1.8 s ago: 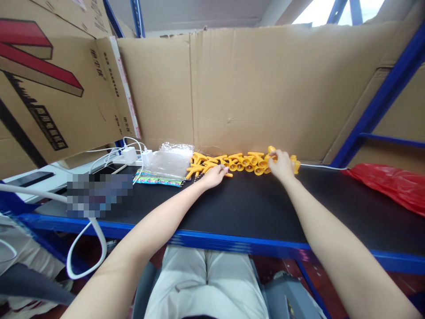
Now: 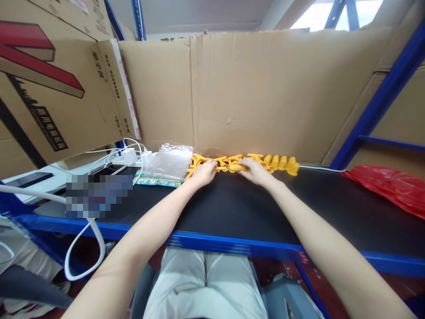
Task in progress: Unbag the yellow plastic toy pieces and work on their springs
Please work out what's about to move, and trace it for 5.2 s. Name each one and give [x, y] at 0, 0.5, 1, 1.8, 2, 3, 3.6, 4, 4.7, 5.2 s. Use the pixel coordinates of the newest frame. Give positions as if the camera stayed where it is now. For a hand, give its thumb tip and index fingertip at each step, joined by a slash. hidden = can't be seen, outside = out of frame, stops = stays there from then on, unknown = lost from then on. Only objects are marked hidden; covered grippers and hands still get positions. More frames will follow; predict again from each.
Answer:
yellow T-handle corkscrew: [218, 168] [218, 169] [216, 167] [216, 166] [216, 166] [217, 166] [240, 147] [233, 151] [233, 157] [233, 157]
yellow plastic corkscrew sleeve: [236, 167] [234, 169] [233, 167] [233, 166] [234, 166] [233, 166] [253, 155] [239, 160] [239, 164] [239, 164]
left hand: [216, 170]/[217, 170] [220, 171]/[218, 168] [215, 171]/[214, 166] [216, 170]/[215, 165] [216, 170]/[215, 165] [218, 170]/[216, 163] [209, 175]/[210, 173] [209, 176]/[211, 173] [206, 174]/[209, 171] [207, 166]/[209, 164]
right hand: [239, 171]/[234, 166] [236, 172]/[230, 166] [237, 165]/[238, 169] [237, 162]/[237, 173] [236, 170]/[235, 166] [237, 164]/[234, 167] [247, 158]/[252, 152] [239, 161]/[238, 156] [248, 156]/[250, 144] [298, 170]/[296, 167]

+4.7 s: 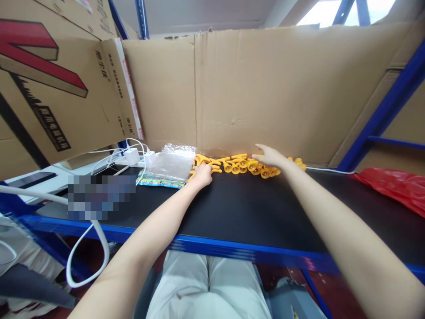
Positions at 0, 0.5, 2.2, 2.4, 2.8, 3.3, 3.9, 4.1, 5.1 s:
yellow T-handle corkscrew: hidden hidden [206, 159] [210, 160] [212, 163] [217, 165] stops
yellow plastic corkscrew sleeve: hidden [303, 167] [257, 158] [251, 163] [247, 168] [243, 167] [239, 167] stops
left hand: [209, 175]/[212, 172] [210, 167]/[212, 165] [212, 162]/[215, 159] [211, 164]/[215, 161] [214, 167]/[215, 162] [217, 168]/[218, 162] stops
right hand: [252, 157]/[255, 145] [304, 172]/[302, 168] [256, 163]/[256, 157] [251, 169]/[249, 163] [247, 173]/[246, 169] [243, 173]/[240, 168] [241, 175]/[240, 165] [241, 167]/[242, 171] [242, 172]/[240, 161]

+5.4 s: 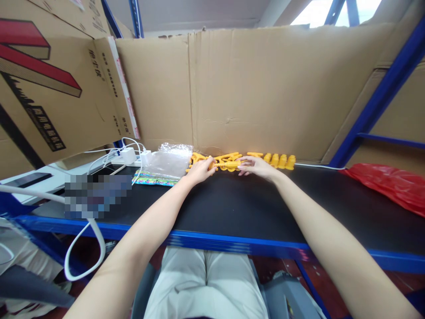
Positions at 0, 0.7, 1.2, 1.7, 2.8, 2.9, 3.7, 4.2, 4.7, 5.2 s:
yellow T-handle corkscrew: [216, 165] [216, 163] [217, 162] [218, 163] [228, 154] stops
yellow T-handle corkscrew: hidden hidden hidden hidden hidden hidden [211, 166] [215, 175] [218, 175] [220, 178]
left hand: [215, 168]/[215, 164] [214, 167]/[214, 163] [216, 166]/[215, 162] [216, 167]/[215, 162] [206, 169]/[207, 171] [207, 169]/[207, 172] [208, 166]/[210, 164] [215, 159]/[214, 159] [221, 162]/[215, 170] [224, 174]/[217, 178]
right hand: [238, 168]/[236, 162] [236, 160]/[238, 169] [236, 161]/[241, 167] [236, 158]/[238, 169] [231, 160]/[232, 156] [230, 161]/[232, 157] [248, 146]/[252, 139] unknown

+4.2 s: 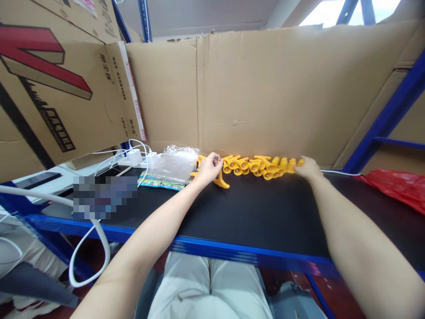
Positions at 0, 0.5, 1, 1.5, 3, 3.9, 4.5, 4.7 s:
yellow T-handle corkscrew: [220, 179] [224, 179] [226, 182] [219, 170] stops
yellow plastic corkscrew sleeve: [302, 164] [302, 165] [302, 166] [307, 171] [245, 169] [242, 170] stops
left hand: [221, 162]/[220, 162] [228, 165]/[221, 174] [231, 178]/[223, 181] [225, 173]/[223, 176] [218, 173]/[216, 172] [222, 173]/[220, 171] stops

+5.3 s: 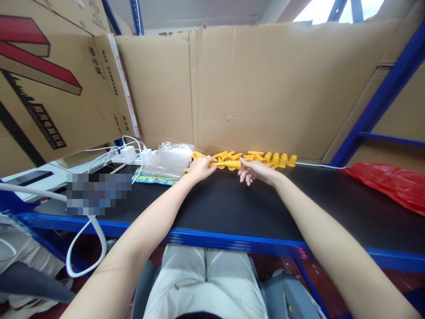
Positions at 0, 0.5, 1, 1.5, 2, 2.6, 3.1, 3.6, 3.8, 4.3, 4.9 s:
yellow T-handle corkscrew: [214, 164] [215, 165] [216, 164] [216, 165] [216, 164] [217, 165] [218, 165] [218, 164] [226, 149] [227, 148] [226, 153]
yellow plastic corkscrew sleeve: [233, 164] [232, 164] [234, 164] [233, 164] [234, 164] [232, 164] [234, 165] [235, 162] [245, 149] [232, 155] [229, 160]
left hand: [217, 166]/[215, 163] [217, 166]/[215, 163] [216, 167]/[215, 162] [213, 168]/[214, 163] [214, 167]/[215, 162] [214, 168]/[215, 163] [215, 168]/[217, 163] [217, 167]/[217, 154] [212, 161]/[211, 153] [202, 170]/[207, 169] [201, 171]/[207, 169]
right hand: [239, 158]/[240, 174] [236, 164]/[236, 168] [238, 168]/[236, 159] [237, 163]/[237, 169] [238, 157]/[242, 170] [235, 166]/[236, 166] [237, 160]/[235, 168] [239, 158]/[238, 161] [248, 146]/[250, 149] [230, 155]/[231, 149] [229, 165]/[231, 157]

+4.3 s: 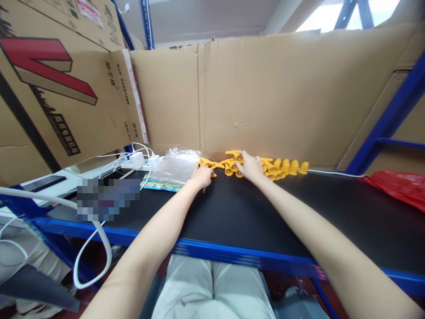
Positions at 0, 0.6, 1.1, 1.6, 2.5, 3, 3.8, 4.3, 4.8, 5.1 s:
yellow T-handle corkscrew: hidden hidden [211, 175] [212, 174] [213, 179] [212, 179] [211, 177] [213, 178] [220, 177] [220, 177]
yellow plastic corkscrew sleeve: [304, 167] [304, 167] [304, 167] [304, 168] [294, 166] [288, 167] [279, 168] [272, 174] [257, 178] [253, 177]
left hand: [208, 177]/[214, 176] [208, 178]/[213, 176] [208, 181]/[216, 179] [208, 182]/[213, 180] [211, 177]/[213, 176] [205, 173]/[209, 173] [214, 174]/[210, 170] [211, 181]/[208, 178] [220, 181]/[217, 177] [221, 181]/[218, 176]
right hand: [238, 162]/[239, 156] [236, 171]/[238, 164] [270, 155]/[270, 152] [307, 170]/[304, 165] [287, 167]/[284, 163] unknown

